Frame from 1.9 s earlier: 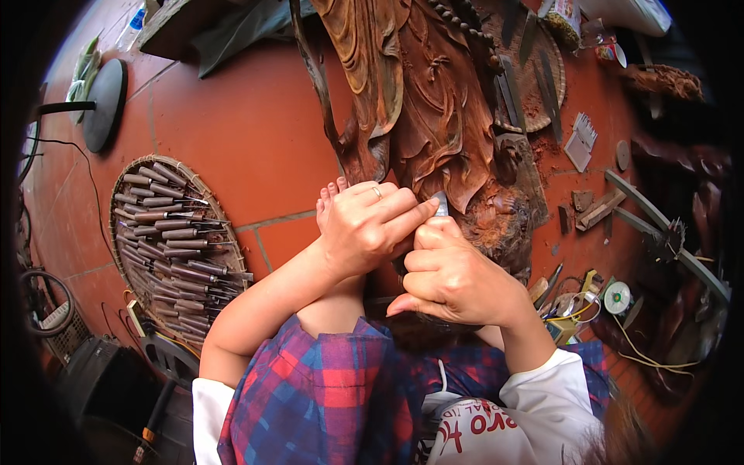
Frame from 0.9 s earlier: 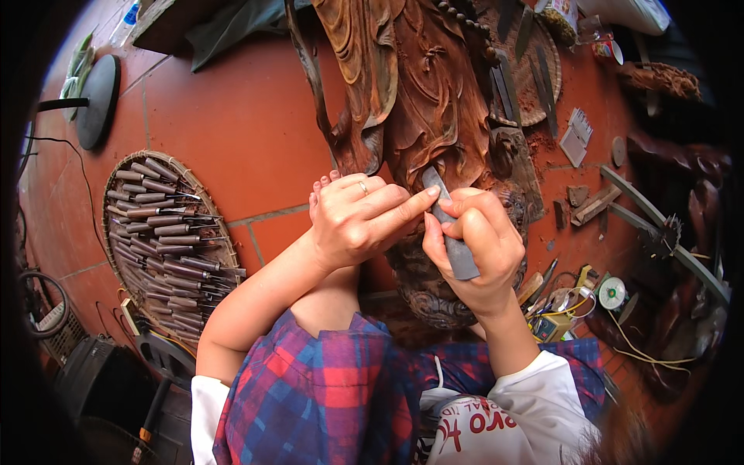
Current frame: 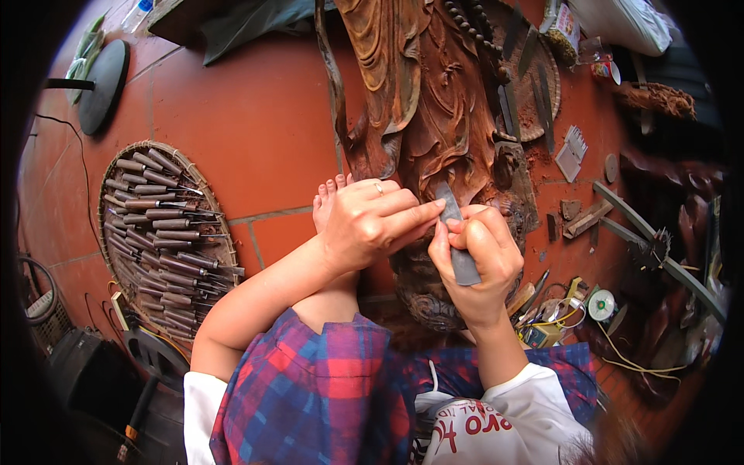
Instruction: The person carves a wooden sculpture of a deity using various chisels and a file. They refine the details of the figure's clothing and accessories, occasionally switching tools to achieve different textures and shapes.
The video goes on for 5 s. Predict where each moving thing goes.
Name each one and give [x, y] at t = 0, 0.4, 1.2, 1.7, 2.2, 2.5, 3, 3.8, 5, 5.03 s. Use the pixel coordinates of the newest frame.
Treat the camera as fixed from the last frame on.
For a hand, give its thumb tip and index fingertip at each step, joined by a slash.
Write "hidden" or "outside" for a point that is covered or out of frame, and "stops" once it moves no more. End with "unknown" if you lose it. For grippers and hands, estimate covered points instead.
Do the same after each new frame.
short wide steel scraper blade: [456, 232] [454, 221] [462, 219] [468, 227] [462, 226] [455, 230] [438, 234] [439, 222] [427, 206] [428, 205]
left hand: [427, 222]/[437, 203] [423, 209]/[433, 189] [428, 205]/[439, 187] [431, 209]/[442, 192] [427, 210]/[433, 189] [420, 210]/[435, 187] [422, 231]/[442, 210] [419, 220]/[438, 204] [409, 220]/[423, 200] [409, 220]/[424, 198]
right hand: [439, 226]/[453, 236] [436, 213]/[451, 222] [441, 211]/[458, 220] [439, 218]/[471, 221] [434, 212]/[457, 221] [428, 217]/[452, 226] [434, 269]/[425, 239] [424, 268]/[431, 261] [356, 319]/[388, 294] [355, 313]/[387, 290]

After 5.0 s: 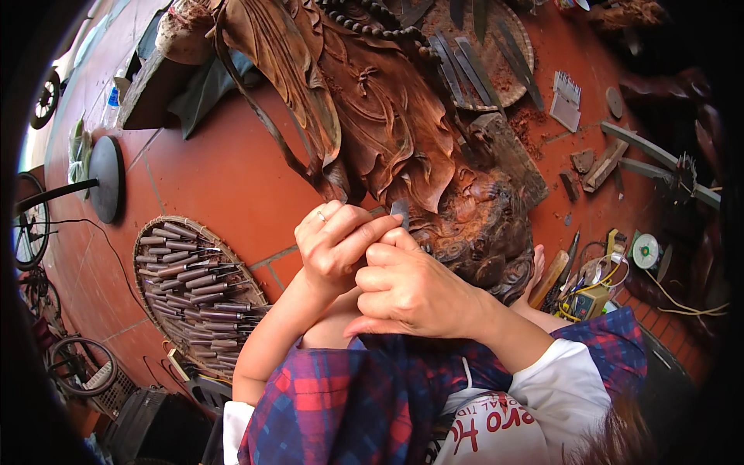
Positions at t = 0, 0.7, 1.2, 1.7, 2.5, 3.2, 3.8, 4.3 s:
short wide steel scraper blade: [400, 216] [397, 196] [397, 201] [403, 221] [399, 208] [406, 210] [394, 197] [367, 292]
right hand: [350, 335]/[378, 307] [345, 301]/[366, 293] [348, 303]/[365, 298] [347, 320]/[369, 305] [330, 280]/[362, 285] [334, 283]/[366, 291] [325, 282]/[356, 287] [326, 283]/[359, 286]

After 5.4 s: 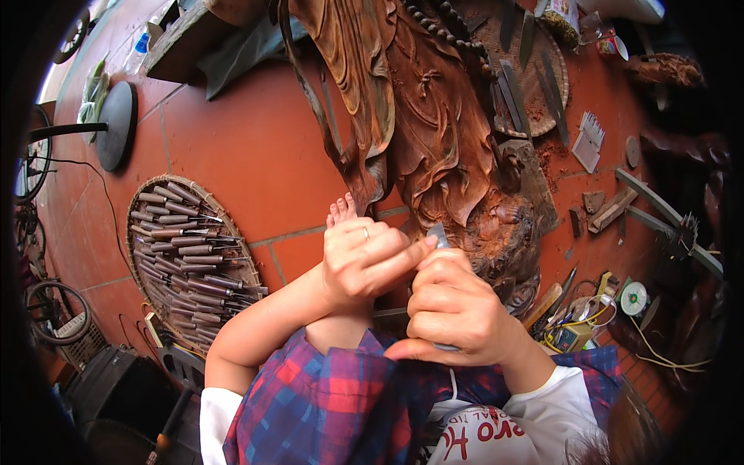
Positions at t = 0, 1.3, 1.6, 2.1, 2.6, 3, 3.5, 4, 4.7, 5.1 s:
short wide steel scraper blade: [439, 242] [436, 242] [434, 247] [619, 178] [529, 211] [526, 211] [529, 211] [533, 210] [536, 209] [553, 208]
left hand: [422, 253]/[428, 241] [424, 230]/[436, 208] [421, 231]/[431, 209] [304, 201]/[301, 186] [366, 239]/[367, 234] [364, 234]/[366, 228] stops
right hand: [388, 356]/[422, 329] [435, 241]/[445, 240] [429, 236]/[440, 239] [595, 169]/[606, 169] [546, 210]/[527, 202] [547, 201]/[529, 187] [554, 198]/[536, 185] [554, 197]/[535, 186] [549, 198]/[531, 189] [543, 198]/[523, 191]

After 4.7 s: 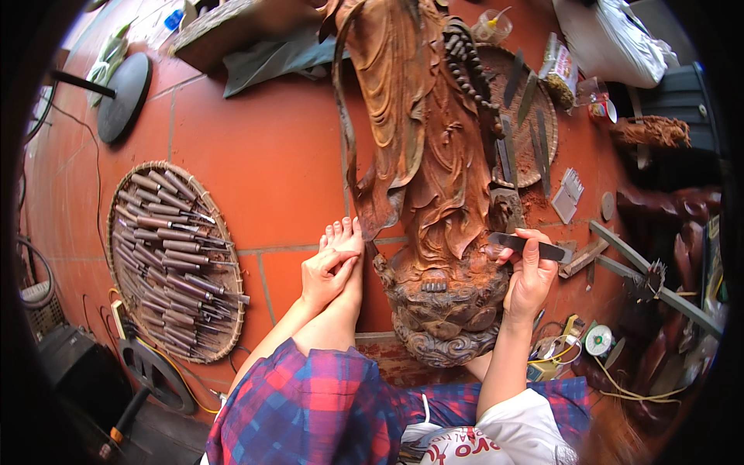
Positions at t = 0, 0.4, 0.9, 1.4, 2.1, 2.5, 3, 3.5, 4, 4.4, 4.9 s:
short wide steel scraper blade: [527, 246] [541, 246] [555, 252] [535, 164] [523, 155] [523, 155] [523, 155] [523, 155] hidden hidden hidden
long dark tapered flat chisel: [536, 149] [536, 149] [536, 149] [536, 149] [536, 149] [545, 140] [538, 185] [553, 163] [552, 142] [537, 140] [528, 121]
left hand: [353, 258]/[353, 254] [350, 259]/[353, 252] [342, 254]/[343, 248] [322, 246]/[323, 240] [293, 171]/[297, 165] [298, 147]/[303, 135] [427, 200]/[447, 150] [431, 188]/[447, 148] [448, 223]/[473, 151] [468, 236]/[525, 207] [491, 232]/[532, 199]
right hand: [532, 241]/[517, 232] [528, 240]/[510, 234] [518, 235]/[502, 230] [520, 161]/[524, 162] [536, 163]/[538, 163] [554, 156]/[553, 160] [513, 157]/[504, 143] [502, 140]/[498, 132] [491, 111]/[505, 116] [472, 111]/[478, 110] [457, 102]/[463, 109]

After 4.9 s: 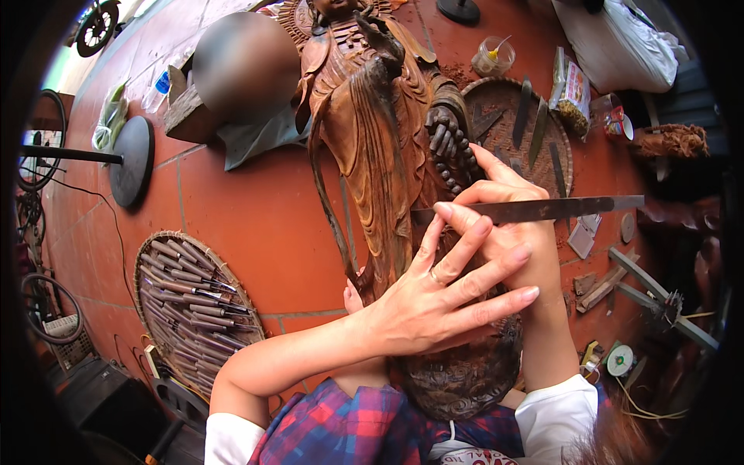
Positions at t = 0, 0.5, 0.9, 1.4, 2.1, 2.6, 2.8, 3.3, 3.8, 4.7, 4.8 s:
long dark tapered flat chisel: [529, 210] [527, 208] [528, 190] [526, 214] [528, 207] [525, 215] [522, 219] [523, 227] [527, 226] [530, 208] [531, 207]
left hand: [486, 322]/[525, 300] [488, 313]/[538, 283] [489, 304]/[536, 271] [489, 321]/[540, 277] [493, 317]/[543, 265] [492, 323]/[536, 271] [488, 325]/[535, 270] [488, 329]/[533, 272] [492, 330]/[538, 272] [492, 325]/[537, 269] [494, 321]/[540, 265]
right hand: [447, 207]/[456, 207] [452, 202]/[454, 197] [452, 190]/[455, 190] [454, 200]/[463, 203] [454, 192]/[464, 199] [456, 196]/[462, 203] [455, 199]/[462, 207] [455, 201]/[466, 207] [454, 201]/[465, 207] [455, 198]/[464, 201] [455, 195]/[465, 198]

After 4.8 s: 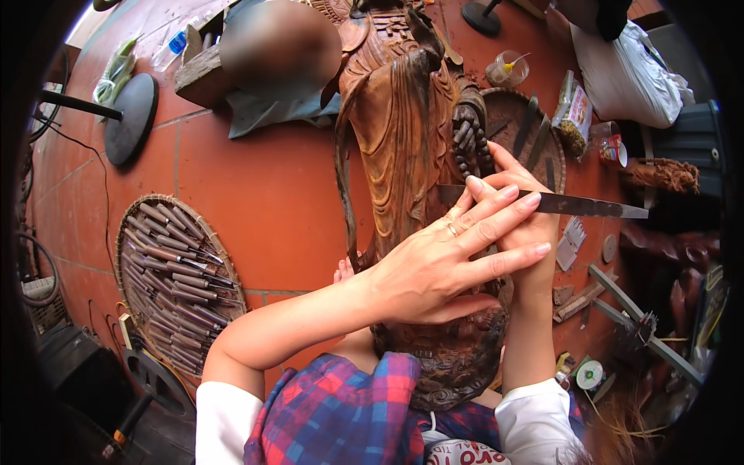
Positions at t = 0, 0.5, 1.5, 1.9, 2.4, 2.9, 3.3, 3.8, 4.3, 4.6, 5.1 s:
long dark tapered flat chisel: [542, 202] [569, 258] [544, 204] [537, 208] stops
long gray pointed steel blade: [550, 177] [550, 177] [550, 177] [546, 188] [602, 252] [523, 308] [500, 282] [495, 273] [502, 283] [503, 286] [498, 294]
left hand: [488, 310]/[537, 259] [457, 317]/[480, 284] [354, 265]/[358, 251] [351, 279]/[356, 257] [370, 264]/[370, 254] [410, 259]/[422, 234] [421, 255]/[447, 219] [422, 258]/[450, 224] [425, 259]/[446, 218] [426, 259]/[447, 221] [425, 256]/[443, 216]
right hand: [467, 188]/[474, 192] [521, 238]/[528, 238] [529, 228]/[539, 218] [539, 215]/[552, 209] [593, 239]/[582, 236] [459, 286]/[487, 272] [450, 235]/[474, 247] [453, 238]/[475, 255] [452, 234]/[473, 247] [450, 238]/[472, 257] [445, 234]/[468, 252]

